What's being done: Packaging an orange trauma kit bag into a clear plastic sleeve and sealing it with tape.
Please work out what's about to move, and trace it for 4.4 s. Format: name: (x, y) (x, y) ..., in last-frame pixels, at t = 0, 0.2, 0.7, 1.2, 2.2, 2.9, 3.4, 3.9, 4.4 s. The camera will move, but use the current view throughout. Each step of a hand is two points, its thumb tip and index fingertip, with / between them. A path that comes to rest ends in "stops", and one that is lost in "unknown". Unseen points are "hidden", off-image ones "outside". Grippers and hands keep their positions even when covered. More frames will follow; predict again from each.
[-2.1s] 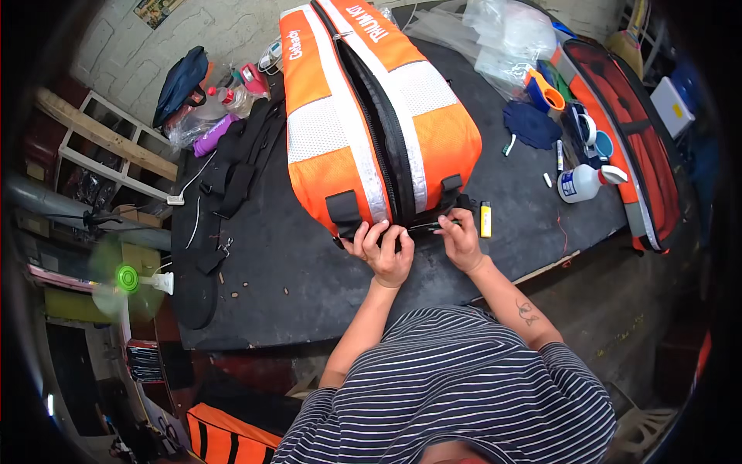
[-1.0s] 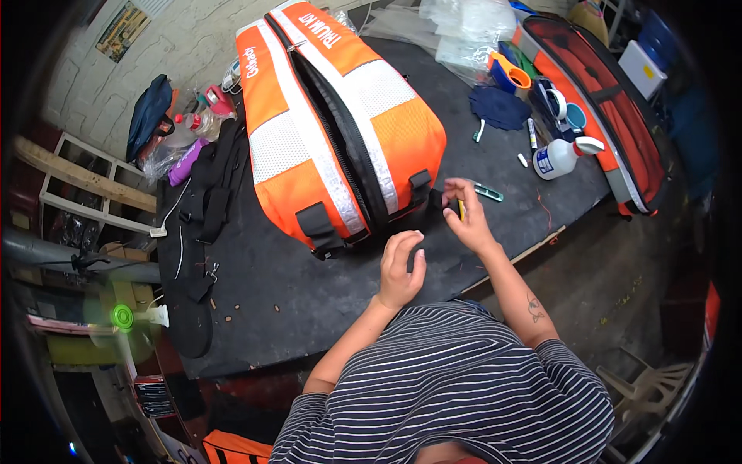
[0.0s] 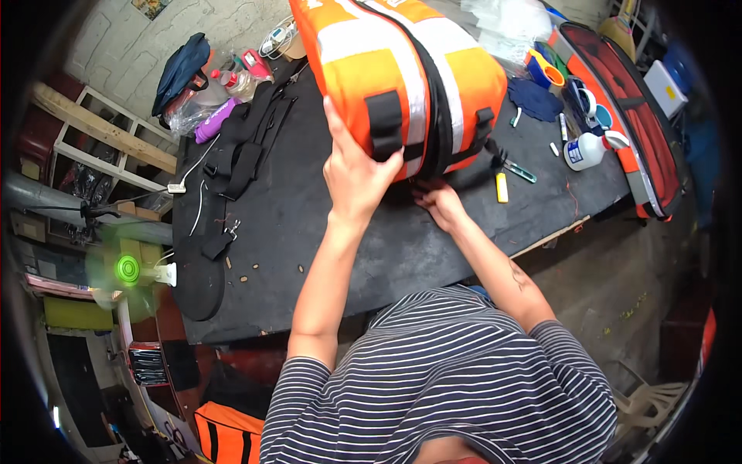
orange trauma kit bag: (403, 75) (402, 60) (397, 36) (387, 41) (385, 64) (393, 83) stops
black plastic buckle: (497, 155) (497, 155) (497, 155) (497, 155) hidden hidden (464, 221) (437, 220) (437, 190)
left hand: (397, 151)/(321, 100) (395, 91)/(311, 28) (378, 33)/outside (386, 98)/(343, 18) (412, 146)/(378, 101) (399, 209)/(377, 196) (410, 214)/(403, 216) (416, 208)/(424, 188) (409, 202)/(411, 191)
right hand: (423, 200)/(419, 176) (408, 156)/(406, 144) (413, 122)/(407, 135) (434, 1)/(429, 26) (354, 2)/(348, 7) (485, 155)/(490, 152) (488, 231)/(468, 212) (454, 226)/(440, 210) (457, 185)/(447, 179)

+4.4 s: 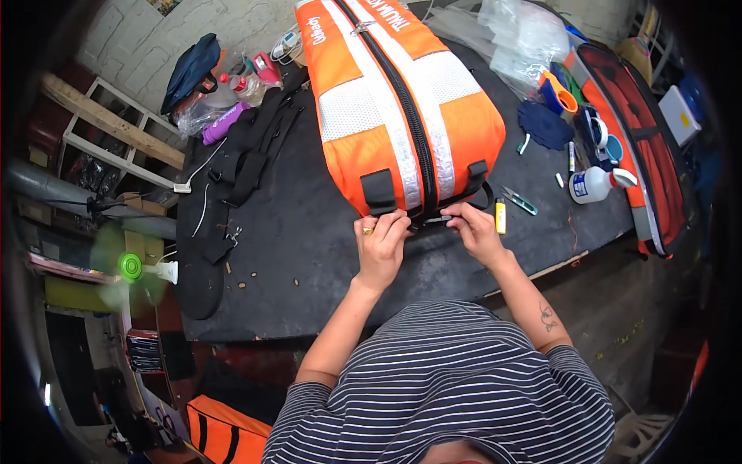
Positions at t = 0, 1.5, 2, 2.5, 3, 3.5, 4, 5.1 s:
yellow lighter: (500, 216) (500, 216) (500, 216) (500, 216) (500, 212) (464, 235) (472, 219) (454, 233)
black plastic buckle: (435, 219) (429, 225) (424, 230) hidden hidden hidden hidden (416, 209)
left hand: (405, 231)/(408, 221) (415, 228)/(413, 218) (419, 233)/(416, 219) (431, 232)/(434, 214) (444, 221)/(447, 210) (439, 208)/(431, 197) (442, 215)/(435, 201) (431, 206)/(456, 204)
right hand: (455, 217)/(446, 211) (446, 231)/(450, 227) (441, 229)/(446, 222) (518, 199)/(528, 191) (499, 211)/(504, 205) (450, 233)/(461, 223) (450, 215)/(454, 212) (450, 232)/(465, 230)

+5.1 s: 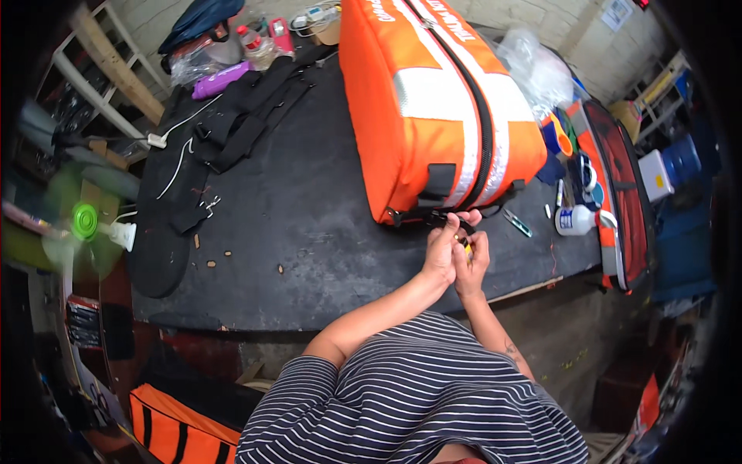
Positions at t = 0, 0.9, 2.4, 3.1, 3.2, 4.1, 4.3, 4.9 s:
yellow lighter: (466, 246) (477, 251) (491, 225) stops
black plastic buckle: (436, 217) (429, 220) (441, 198) stops
left hand: (447, 216)/(466, 218) (442, 214)/(458, 221) (454, 189)/(467, 196) stops
right hand: (455, 243)/(466, 243) (452, 247)/(466, 243) (465, 218)/(474, 215) (465, 225)/(474, 218) stops

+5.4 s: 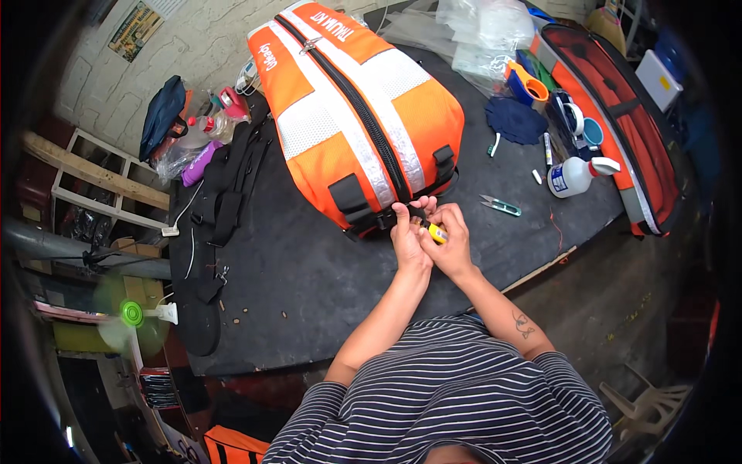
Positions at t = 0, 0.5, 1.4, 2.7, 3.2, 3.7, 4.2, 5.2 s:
yellow lighter: (435, 232) (435, 232) (435, 233) (443, 226) (444, 226) (449, 226) (437, 225) (437, 237)
left hand: (391, 206)/(416, 206) (391, 207)/(416, 206) (393, 206)/(417, 207) (409, 214)/(412, 209) (408, 215)/(412, 210) (406, 216)/(408, 212) (408, 215)/(410, 213) (398, 212)/(432, 207)
right hand: (423, 231)/(435, 223) (424, 232)/(434, 224) (423, 233)/(436, 224) (434, 233)/(440, 220) (434, 233)/(440, 221) (435, 220)/(451, 218) (424, 219)/(437, 219) (427, 233)/(437, 230)

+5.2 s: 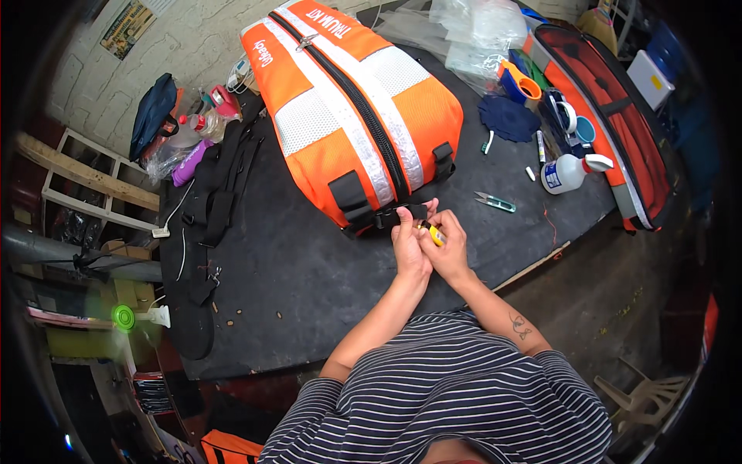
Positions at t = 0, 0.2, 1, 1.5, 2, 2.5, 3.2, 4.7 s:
left hand: (396, 209)/(429, 203) (395, 210)/(427, 204) (388, 208)/(419, 206) (389, 207)/(418, 206) (387, 206)/(415, 204) (382, 209)/(412, 205) (382, 210)/(410, 206) (388, 216)/(409, 213)

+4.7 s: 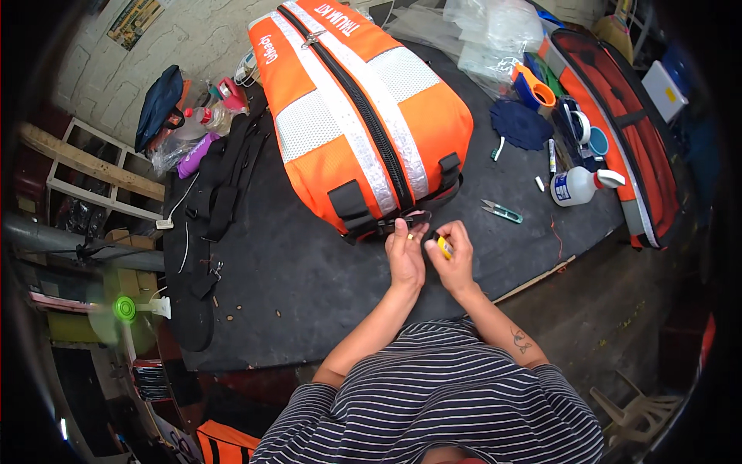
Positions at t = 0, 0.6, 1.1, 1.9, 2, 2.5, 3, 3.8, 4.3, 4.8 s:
yellow lighter: (443, 246) (444, 235) (434, 226) (429, 227) (428, 227) (438, 224) (458, 228) (437, 227) (400, 250) (448, 222)
left hand: (393, 220)/(415, 217) (415, 236)/(427, 218) (403, 202)/(404, 206) (399, 203)/(401, 207) unknown
right hand: (429, 240)/(440, 237) (431, 227)/(436, 219) (418, 218)/(432, 212) (413, 221)/(420, 217) (412, 223)/(421, 217) (409, 222)/(419, 211) (450, 225)/(455, 229) (419, 228)/(431, 217) (385, 254)/(399, 240) (422, 215)/(438, 201)

